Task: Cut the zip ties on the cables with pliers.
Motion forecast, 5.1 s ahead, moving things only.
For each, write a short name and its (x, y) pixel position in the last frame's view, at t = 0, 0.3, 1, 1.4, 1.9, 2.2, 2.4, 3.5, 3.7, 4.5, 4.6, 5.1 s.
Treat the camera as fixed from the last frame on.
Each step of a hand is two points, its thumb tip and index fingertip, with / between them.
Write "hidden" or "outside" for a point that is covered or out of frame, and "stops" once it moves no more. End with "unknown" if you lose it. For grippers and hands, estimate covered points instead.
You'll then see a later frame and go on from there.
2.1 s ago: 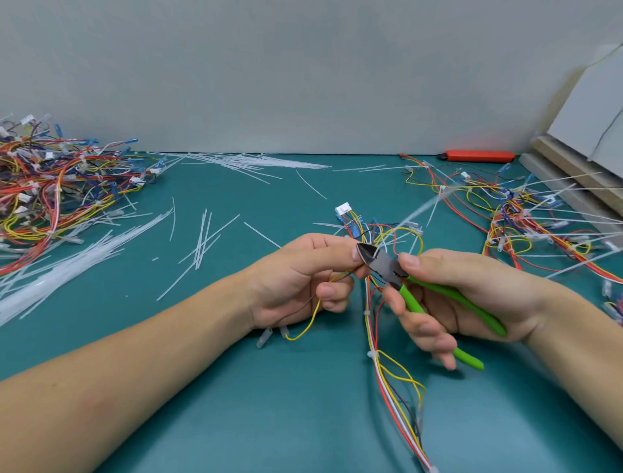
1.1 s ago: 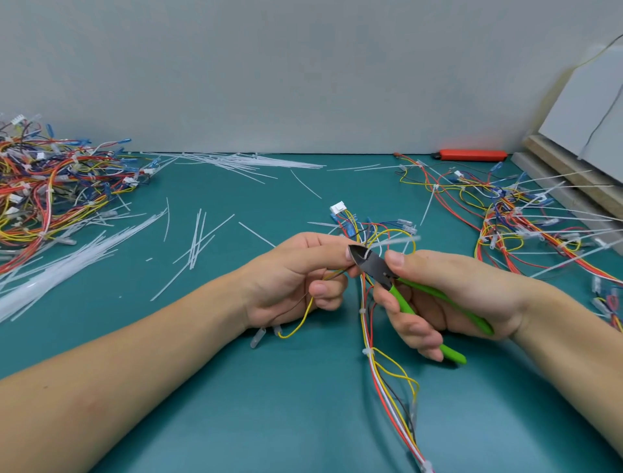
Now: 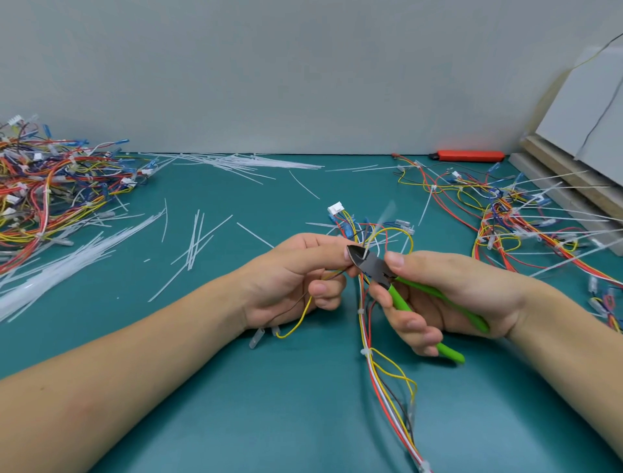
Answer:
green-handled cutting pliers: (388, 279) (391, 277) (387, 276) (384, 275) (385, 274) (380, 271) (378, 271) (380, 269) stops
left hand: (357, 256)/(360, 265) (358, 258)/(358, 268) (358, 256)/(360, 265) (358, 254)/(359, 262) (356, 253)/(361, 263) (352, 246)/(355, 256) (354, 246)/(359, 254) (350, 244)/(357, 251) (351, 247)/(358, 253) stops
right hand: (379, 258)/(378, 302) (389, 257)/(368, 303) (385, 261)/(366, 302) (382, 259)/(358, 300) (384, 261)/(360, 299) (372, 247)/(369, 291) (373, 248)/(357, 292) (372, 245)/(371, 292) (375, 247)/(368, 295) (376, 246)/(374, 292) (375, 243)/(376, 291) (379, 252)/(361, 299)

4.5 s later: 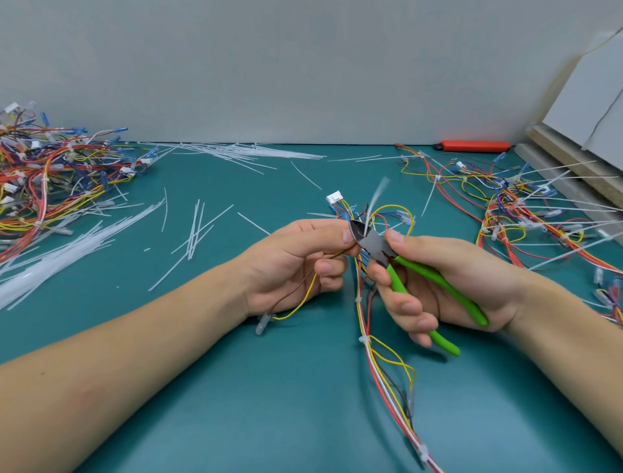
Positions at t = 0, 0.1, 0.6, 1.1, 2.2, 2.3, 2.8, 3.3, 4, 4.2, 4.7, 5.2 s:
right hand: (380, 235)/(377, 282) (379, 232)/(379, 280) (382, 240)/(364, 288) (379, 236)/(368, 283) (382, 233)/(367, 283) (380, 233)/(373, 281) (386, 237)/(364, 287) (383, 241)/(365, 285) (387, 239)/(362, 289) (389, 238)/(360, 288) (372, 239)/(368, 282) (381, 239)/(359, 285)

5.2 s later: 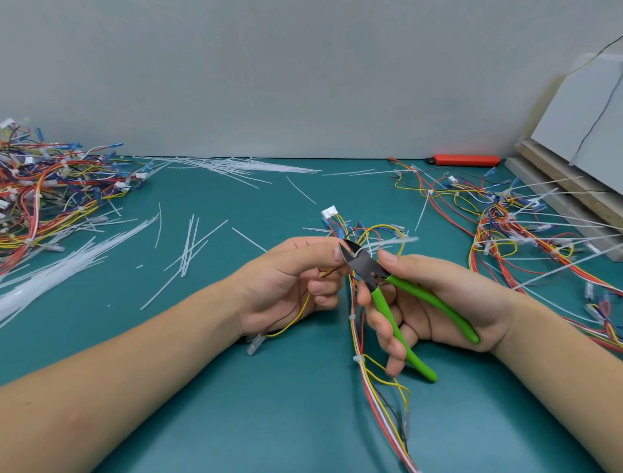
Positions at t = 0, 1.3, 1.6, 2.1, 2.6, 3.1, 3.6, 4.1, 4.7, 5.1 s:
right hand: (373, 258)/(353, 303) (370, 255)/(354, 305) (378, 249)/(350, 300) (370, 252)/(355, 307) (368, 252)/(356, 305) (378, 251)/(352, 305) (363, 246)/(360, 300) (377, 248)/(349, 302) (367, 251)/(356, 302) (371, 256)/(348, 303)

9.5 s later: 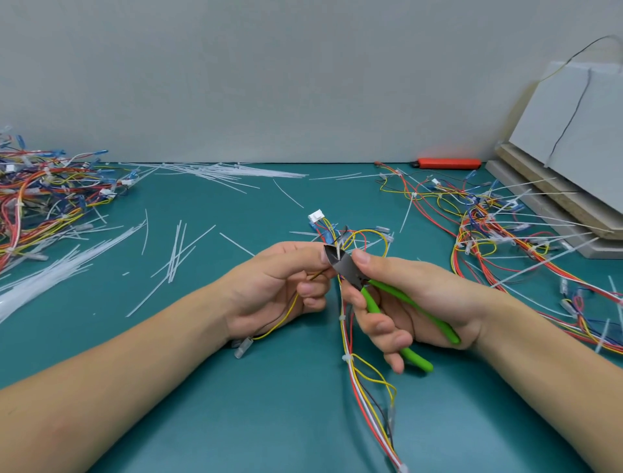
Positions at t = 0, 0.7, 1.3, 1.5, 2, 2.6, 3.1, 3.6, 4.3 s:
left hand: (337, 257)/(327, 270) (336, 257)/(339, 266) (336, 259)/(343, 264) (337, 258)/(343, 267) (339, 259)/(338, 268) (340, 264)/(338, 271) (333, 255)/(338, 263) stops
right hand: (346, 251)/(352, 301) (350, 259)/(340, 306) (353, 257)/(333, 304) (352, 257)/(334, 303) (350, 254)/(344, 304) (341, 251)/(347, 306) (352, 254)/(330, 300) (348, 251)/(341, 299) (352, 252)/(332, 301)

